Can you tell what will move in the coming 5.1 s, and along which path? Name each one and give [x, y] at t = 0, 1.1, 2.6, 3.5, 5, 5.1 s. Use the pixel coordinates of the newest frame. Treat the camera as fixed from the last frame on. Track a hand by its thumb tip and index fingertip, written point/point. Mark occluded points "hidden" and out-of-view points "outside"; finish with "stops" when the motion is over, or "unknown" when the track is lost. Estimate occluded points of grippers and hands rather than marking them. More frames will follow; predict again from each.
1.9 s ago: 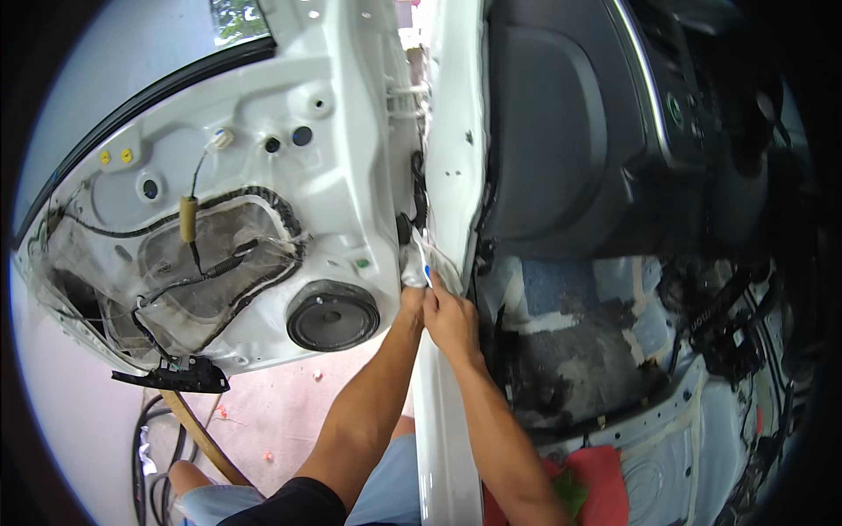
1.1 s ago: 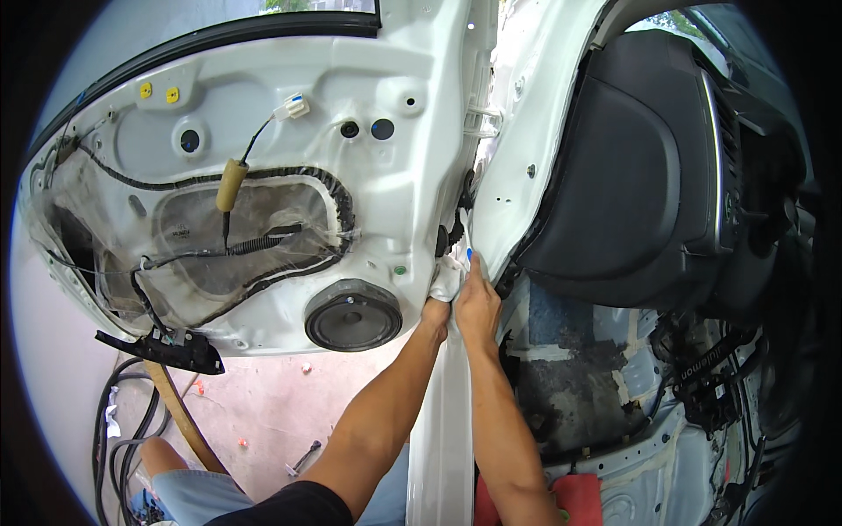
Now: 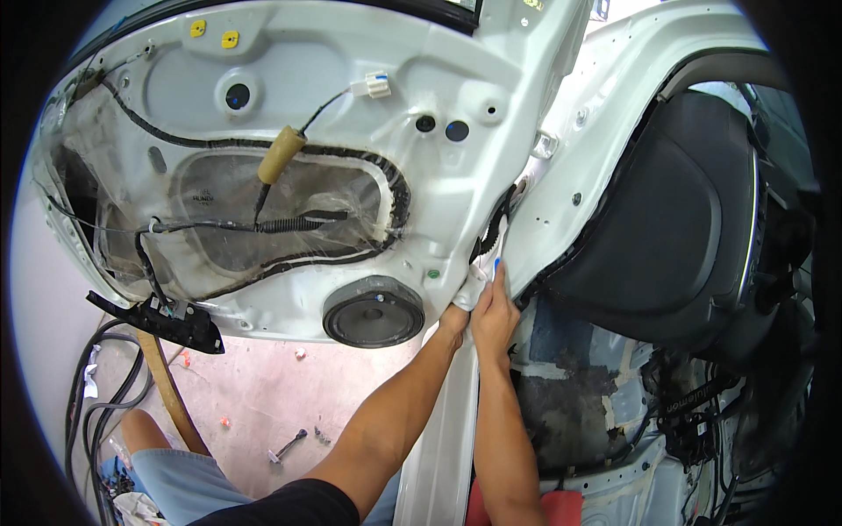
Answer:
blue and white toothbrush: [499, 255] [537, 315] [519, 233] [521, 236] [236, 427] [232, 426]
white cleaning cloth: [471, 288] [490, 268] hidden hidden [85, 418] [87, 418]
left hand: [476, 285]/[477, 276] [494, 268]/[486, 266] [532, 261]/[499, 231] [528, 264]/[500, 231] [77, 409]/[81, 416] [77, 409]/[81, 417]
right hand: [488, 288]/[501, 264] [514, 355]/[532, 330] [517, 259]/[515, 236] [514, 263]/[519, 241] [253, 427]/[259, 433] [246, 426]/[251, 431]

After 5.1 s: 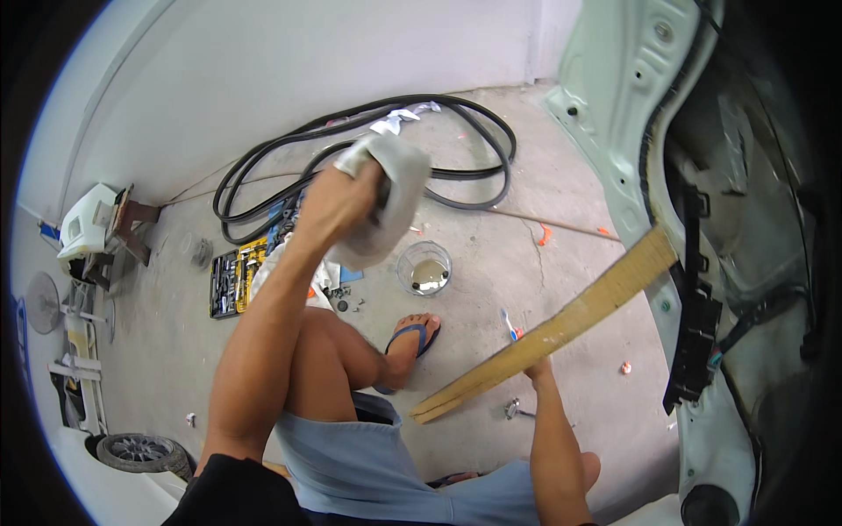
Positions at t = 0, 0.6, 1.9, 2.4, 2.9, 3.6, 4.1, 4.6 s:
blue and white toothbrush: [509, 326] hidden hidden hidden [490, 281] stops
white cleaning cloth: [387, 195] [428, 269] [466, 301] [454, 299] [444, 297] outside outside outside
left hand: [383, 175]/[372, 179] [445, 218]/[440, 204] [392, 208]/[407, 188] [360, 208]/[360, 194] [367, 228]/[371, 205] [646, 495]/[679, 418] unknown
right hand: [523, 345]/[517, 349] [468, 235]/[470, 230] [442, 249]/[439, 246] [446, 258]/[441, 253] [444, 270]/[438, 259] outside unknown

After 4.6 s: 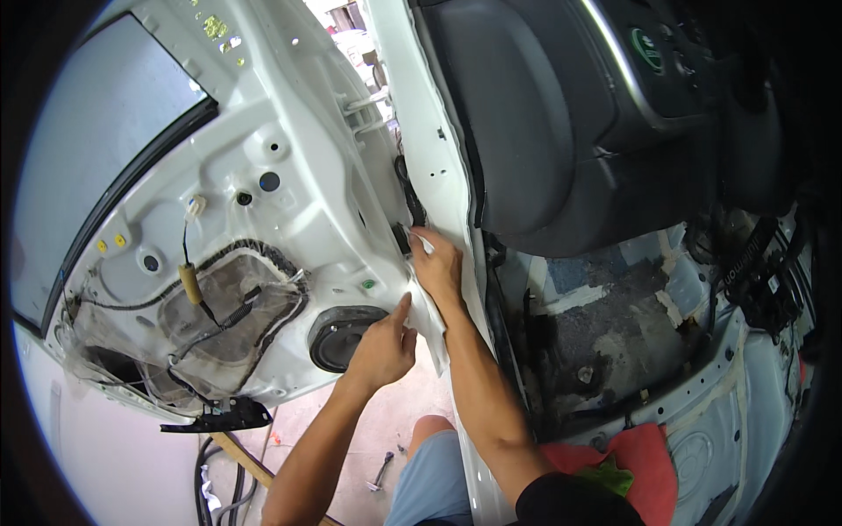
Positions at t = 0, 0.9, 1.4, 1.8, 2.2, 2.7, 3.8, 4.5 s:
left hand: [410, 334]/[405, 295] [365, 350]/[378, 335] [371, 351]/[379, 333] [373, 350]/[379, 333] [374, 351]/[380, 333] [375, 352]/[380, 334] [375, 346]/[378, 332] [378, 344]/[379, 334]

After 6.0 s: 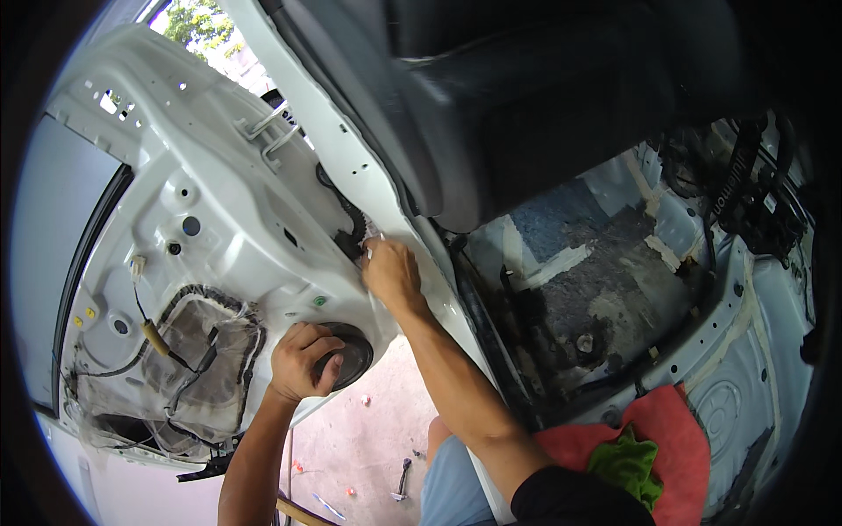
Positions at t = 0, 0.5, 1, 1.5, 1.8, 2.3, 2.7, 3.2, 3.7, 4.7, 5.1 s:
white cleaning cloth: [380, 309] [406, 319] [375, 306] [389, 298] [393, 317] [384, 302] [390, 307] [389, 311] [400, 282] [422, 295] [416, 313]
left hand: [338, 359]/[339, 348] [385, 352]/[381, 323] [337, 244]/[332, 240] [357, 248]/[351, 242] [355, 250]/[353, 251] [359, 250]/[355, 247] [361, 250]/[356, 247] [370, 241]/[363, 247] [382, 273]/[373, 247] [396, 285]/[395, 253] [404, 283]/[404, 250]
right hand: [368, 249]/[369, 241] [429, 261]/[417, 254] [371, 250]/[373, 244] [379, 244]/[382, 236] [374, 255]/[373, 243] [375, 246]/[374, 237] [381, 243]/[381, 236] [376, 233]/[378, 226] [375, 236]/[374, 217] [356, 204]/[364, 196] [353, 206]/[360, 184]

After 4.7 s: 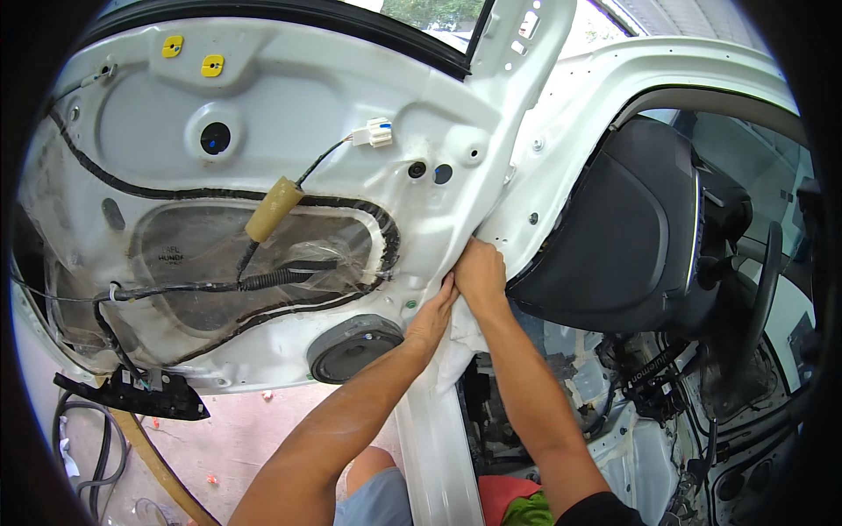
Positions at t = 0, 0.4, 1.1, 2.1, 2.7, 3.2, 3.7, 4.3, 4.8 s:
white cleaning cloth: [457, 342] [444, 352] hidden [470, 338] [463, 329] [460, 380] [432, 370] [411, 300] [410, 299]
left hand: [430, 322]/[441, 299] [431, 324]/[443, 300] [434, 322]/[447, 299] [435, 323]/[443, 296] [439, 322]/[439, 298] [470, 313]/[462, 306] [459, 267]/[454, 258] [442, 240]/[436, 234] [440, 250]/[437, 243]
right hand: [458, 249]/[458, 246] [456, 249]/[463, 236] [455, 249]/[458, 238] [460, 249]/[464, 251] [467, 271]/[471, 270] [471, 304]/[459, 323] [443, 331]/[426, 309] [418, 329]/[405, 316] unknown

